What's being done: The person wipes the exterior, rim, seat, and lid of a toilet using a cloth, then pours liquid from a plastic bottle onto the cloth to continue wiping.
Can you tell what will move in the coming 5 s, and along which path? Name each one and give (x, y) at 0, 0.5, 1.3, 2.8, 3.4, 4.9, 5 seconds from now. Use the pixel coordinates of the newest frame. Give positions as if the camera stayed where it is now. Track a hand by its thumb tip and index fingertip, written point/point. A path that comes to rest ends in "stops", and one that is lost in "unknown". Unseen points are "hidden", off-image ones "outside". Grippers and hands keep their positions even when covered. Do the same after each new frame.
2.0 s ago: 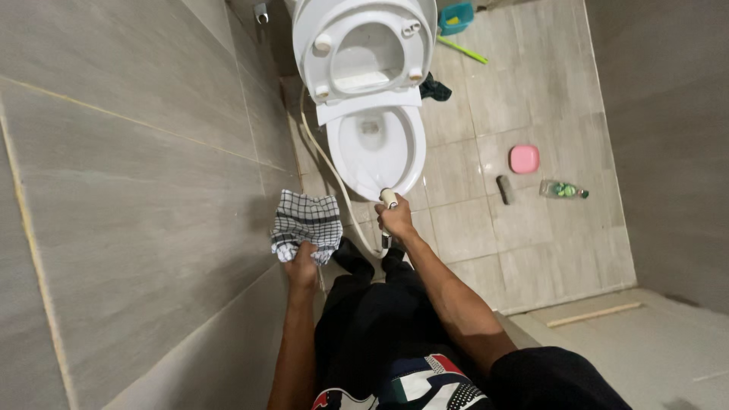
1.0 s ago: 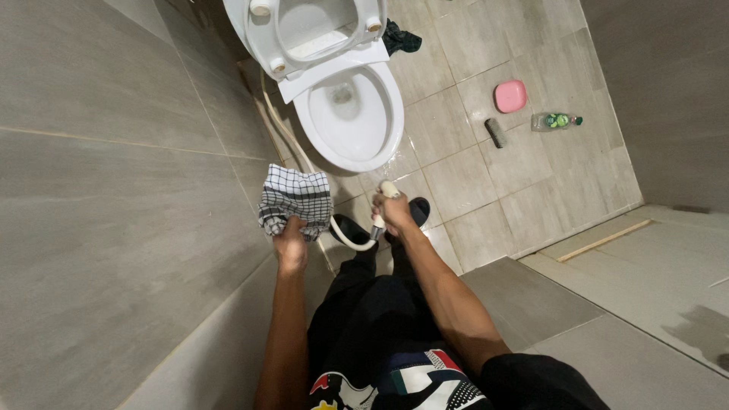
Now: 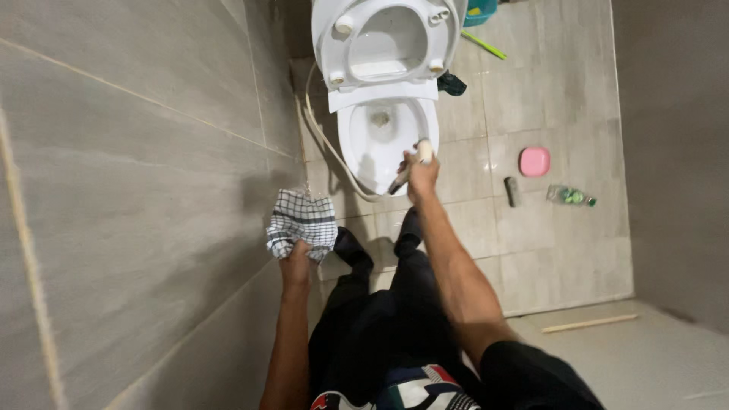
black-and-white checked cloth: (303, 225) (328, 242) (335, 250) (332, 228) (350, 230) (386, 187) (391, 198)
white bidet sprayer with hose: (424, 153) (365, 151) (303, 60) (282, 23) (276, 54) hidden hidden
left hand: (305, 246)/(300, 231) (332, 256)/(337, 257) (341, 258)/(339, 266) (354, 247)/(348, 256) (339, 235)/(347, 235) (370, 173)/(370, 168) (376, 173)/(378, 169)
right hand: (405, 154)/(413, 146) (353, 159)/(358, 151) (292, 71)/(300, 60) (269, 33)/(283, 15) (358, 213)/(352, 208) (384, 200)/(376, 183) (393, 214)/(384, 198)

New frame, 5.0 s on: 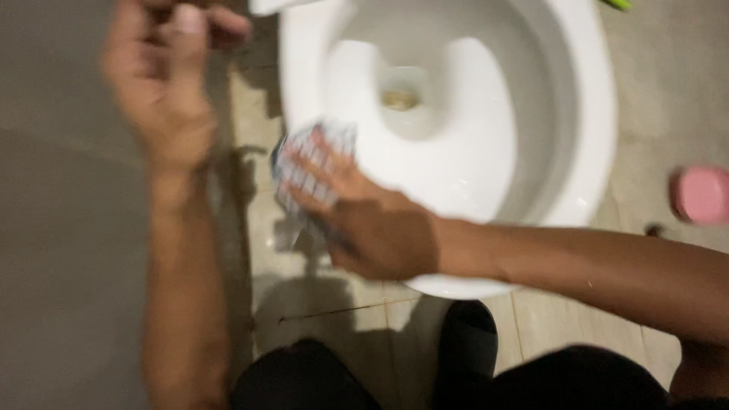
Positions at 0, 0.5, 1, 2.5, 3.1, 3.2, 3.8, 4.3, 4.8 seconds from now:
black-and-white checked cloth: (316, 180) (578, 230) (567, 181) (620, 167) (590, 203) (554, 223) (453, 264) hidden hidden
left hand: (189, 24)/(208, 16) (464, 179)/(467, 143) (482, 216)/(471, 174) (476, 214)/(477, 176) (463, 189)/(463, 178) (463, 197)/(460, 186) (500, 226)/(500, 220) (516, 239)/(511, 216) (526, 240)/(514, 210)
right hand: (327, 236)/(283, 175) (583, 248)/(558, 210) (566, 198)/(555, 172) (621, 199)/(624, 147) (590, 242)/(582, 204) (523, 271)/(539, 250) (460, 252)/(459, 234) (475, 230)/(473, 204) (496, 142)/(474, 128)

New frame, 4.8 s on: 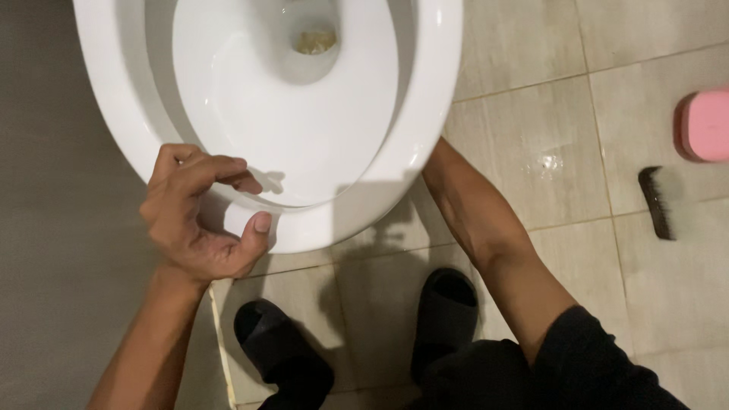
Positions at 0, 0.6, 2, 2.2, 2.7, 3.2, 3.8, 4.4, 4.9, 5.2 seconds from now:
black-and-white checked cloth: hidden hidden (89, 19) outside (194, 154) (218, 168) (245, 184) (125, 215) (168, 169) (302, 27)
left hand: (266, 206)/(239, 167) (225, 201)/(210, 178) (89, 39)/(121, 23) (86, 11)/outside (182, 149)/(208, 120) (223, 108)/(260, 94) (155, 163)/(221, 129) (100, 224)/(115, 193) (71, 212)/(119, 111) (100, 64)/outside
right hand: (372, 65)/(353, 50) (395, 167)/(368, 150) (354, 173)/(345, 184) (361, 173)/(355, 172) (327, 197)/(329, 196) (328, 211)/(329, 208) (337, 184)/(335, 187) (385, 151)/(377, 147) (197, 92)/(187, 60) outside

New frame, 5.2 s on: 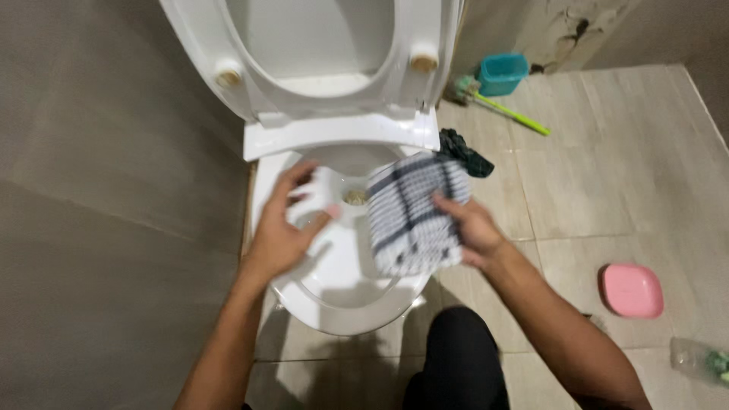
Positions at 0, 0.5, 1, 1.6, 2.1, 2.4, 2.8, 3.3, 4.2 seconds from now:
black-and-white checked cloth: (417, 214) outside outside (371, 71) (356, 121) (300, 137) (359, 129) (365, 134) (411, 153)
left hand: (329, 212)/(313, 169) (305, 223)/(261, 199) (303, 225)/(254, 205) (297, 220)/(248, 198) (294, 219)/(246, 198) (292, 220)/(247, 197) (289, 221)/(243, 199) (291, 219)/(242, 198) (295, 220)/(247, 202)
right hand: (435, 194)/(416, 186) (397, 30)/outside (374, 23)/outside (374, 95)/(357, 74) (369, 139)/(337, 122) (321, 144)/(284, 143) (376, 147)/(339, 128) (375, 154)/(349, 141) (427, 182)/(405, 151)

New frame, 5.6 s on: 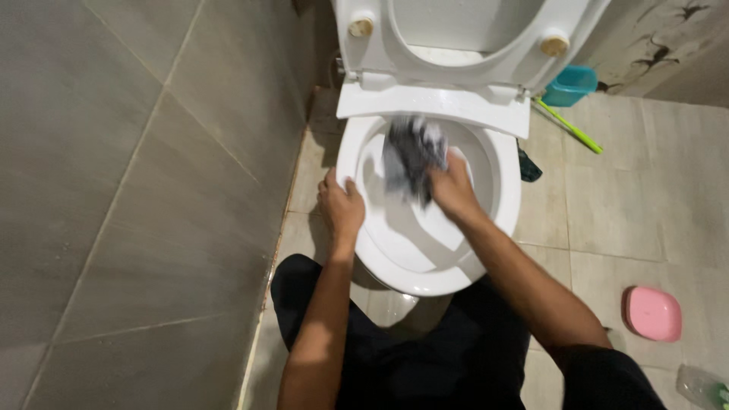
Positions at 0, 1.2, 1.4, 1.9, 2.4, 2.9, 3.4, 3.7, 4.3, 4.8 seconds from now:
black-and-white checked cloth: (413, 159) outside outside (417, 56) (448, 61) (385, 44) (420, 86) (507, 117) (404, 98) (485, 157)
left hand: (350, 180)/(333, 168) (355, 187)/(328, 170) (355, 186)/(328, 170) (356, 183)/(328, 166) (356, 180)/(327, 164) (356, 181)/(330, 164) (358, 182)/(331, 165) (356, 183)/(328, 166) (353, 181)/(327, 165) (372, 176)/(339, 150)
right hand: (427, 163)/(412, 148) outside outside (412, 79)/(404, 70) (435, 78)/(427, 72) (374, 66)/(358, 47) (418, 101)/(396, 89) (507, 148)/(479, 118) (419, 124)/(383, 109) (497, 160)/(489, 143)

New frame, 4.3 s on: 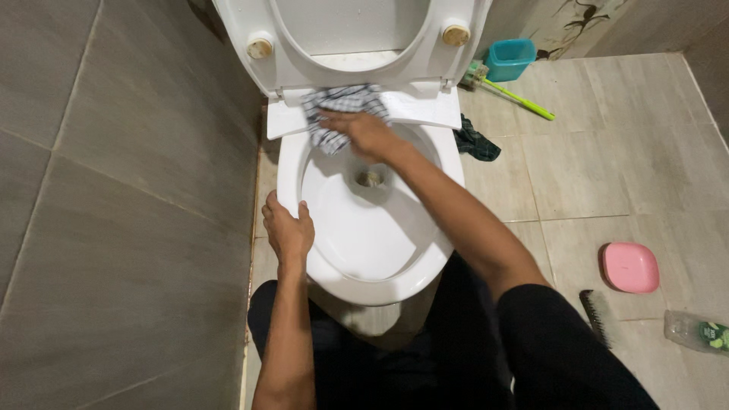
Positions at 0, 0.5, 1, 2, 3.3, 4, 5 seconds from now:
black-and-white checked cloth: (342, 114) (430, 162) (390, 203) (383, 229) (385, 187) (384, 191) (385, 185)
left hand: (303, 205)/(274, 194) (320, 198)/(280, 177) (373, 205)/(373, 186) (366, 223)/(357, 197) (369, 179)/(369, 180) (384, 174)/(380, 170) (398, 217)/(380, 203)
right hand: (362, 138)/(323, 127) (441, 164)/(431, 147) (406, 192)/(398, 185) (416, 259)/(397, 191) (392, 199)/(396, 189) (372, 213)/(377, 199) (395, 162)/(404, 158)

